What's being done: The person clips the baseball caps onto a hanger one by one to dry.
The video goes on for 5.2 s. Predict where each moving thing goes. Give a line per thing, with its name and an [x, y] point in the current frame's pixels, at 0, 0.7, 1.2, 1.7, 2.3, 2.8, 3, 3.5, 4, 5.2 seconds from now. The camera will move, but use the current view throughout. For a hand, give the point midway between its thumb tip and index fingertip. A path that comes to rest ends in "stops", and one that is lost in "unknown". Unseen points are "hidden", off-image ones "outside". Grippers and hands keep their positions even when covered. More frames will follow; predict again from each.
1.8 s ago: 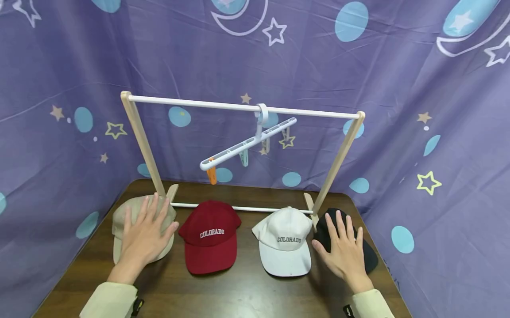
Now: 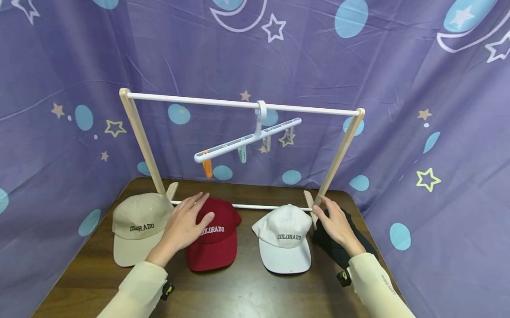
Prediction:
left hand: [205, 204] [225, 204] [234, 208] [240, 205] [245, 205] [249, 207] [250, 208] [250, 209] [253, 211] [257, 210]
right hand: [312, 201] [309, 198] [305, 198] [302, 198] [296, 200] [293, 202] [293, 203] [291, 205] [290, 206] [286, 208]

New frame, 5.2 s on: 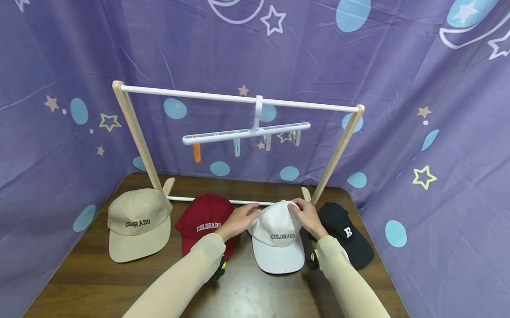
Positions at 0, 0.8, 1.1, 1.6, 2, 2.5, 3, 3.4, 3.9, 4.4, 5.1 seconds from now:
white baseball cap: [277, 237] [273, 238] [272, 238] [271, 239] [271, 240] [272, 241] [273, 241] [274, 239] [273, 236] [274, 227] [278, 218]
left hand: [254, 207] [258, 206] [259, 206] [261, 209] [262, 210] [264, 212] [265, 214] [266, 213] [267, 209] [267, 205] [269, 197]

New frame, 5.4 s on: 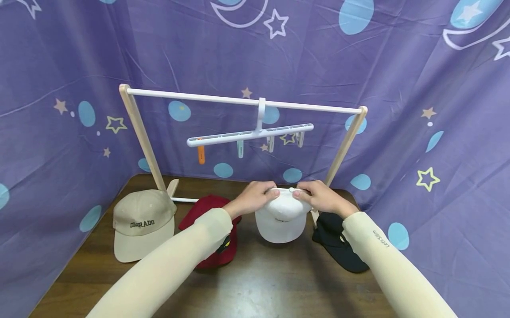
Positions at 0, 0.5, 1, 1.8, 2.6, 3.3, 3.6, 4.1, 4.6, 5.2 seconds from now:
white baseball cap: [281, 215] [283, 212] [284, 206] [291, 197] [294, 193] [304, 194] [309, 194] [311, 194] [312, 197] [313, 198]
left hand: [273, 195] [274, 190] [276, 183] [282, 173] [286, 167] [292, 160] [296, 151] [302, 130] [299, 127] [300, 136]
right hand: [291, 196] [291, 191] [293, 185] [299, 176] [302, 169] [306, 166] [306, 166] [309, 166] stops

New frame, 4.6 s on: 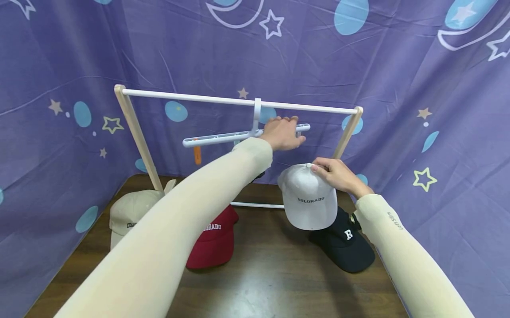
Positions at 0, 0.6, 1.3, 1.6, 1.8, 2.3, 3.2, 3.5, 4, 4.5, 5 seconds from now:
white baseball cap: [308, 197] [309, 198] [305, 198] [304, 199] [304, 199] [301, 200] [299, 198] [299, 198] [296, 196] stops
left hand: [295, 127] [296, 136] [299, 149] [298, 154] [300, 155] [297, 155] [301, 152] [301, 153] [299, 153] stops

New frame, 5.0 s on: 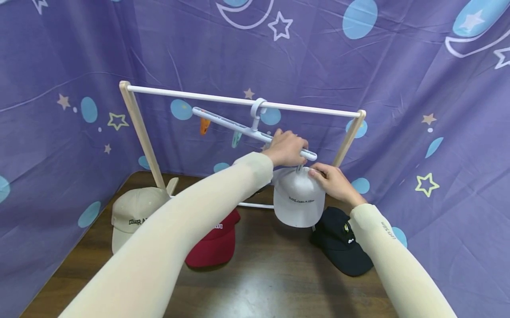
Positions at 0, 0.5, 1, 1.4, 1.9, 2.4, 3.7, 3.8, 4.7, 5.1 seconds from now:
white baseball cap: [299, 198] [298, 201] [289, 202] [285, 202] [282, 202] [271, 195] stops
light blue clip hanger: [253, 133] [252, 131] [250, 129] [249, 128] [249, 128] [243, 127] stops
left hand: [301, 157] [297, 158] [293, 161] [292, 162] [283, 167] [258, 173] [207, 179] [204, 180] [192, 190] [192, 194]
right hand: [303, 173] [301, 176] [296, 179] [295, 181] [294, 181] [294, 182] [282, 192] [280, 193] [263, 202] [256, 204]

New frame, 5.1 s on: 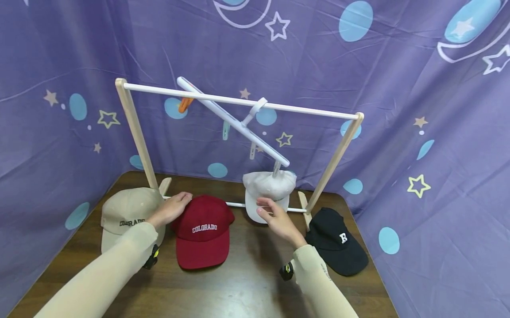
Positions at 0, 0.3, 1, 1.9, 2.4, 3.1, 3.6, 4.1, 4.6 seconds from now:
red baseball cap: [203, 232] [203, 232] [202, 234] [202, 238] [203, 237] [206, 236] [209, 236] [214, 234] [219, 230]
left hand: [185, 194] [185, 195] [184, 198] [191, 201] [192, 201] [201, 203] [205, 204] [208, 205] [211, 201]
right hand: [251, 205] [247, 207] [239, 212] [232, 212] [227, 208] [221, 202] [222, 207] [227, 209] [231, 205]

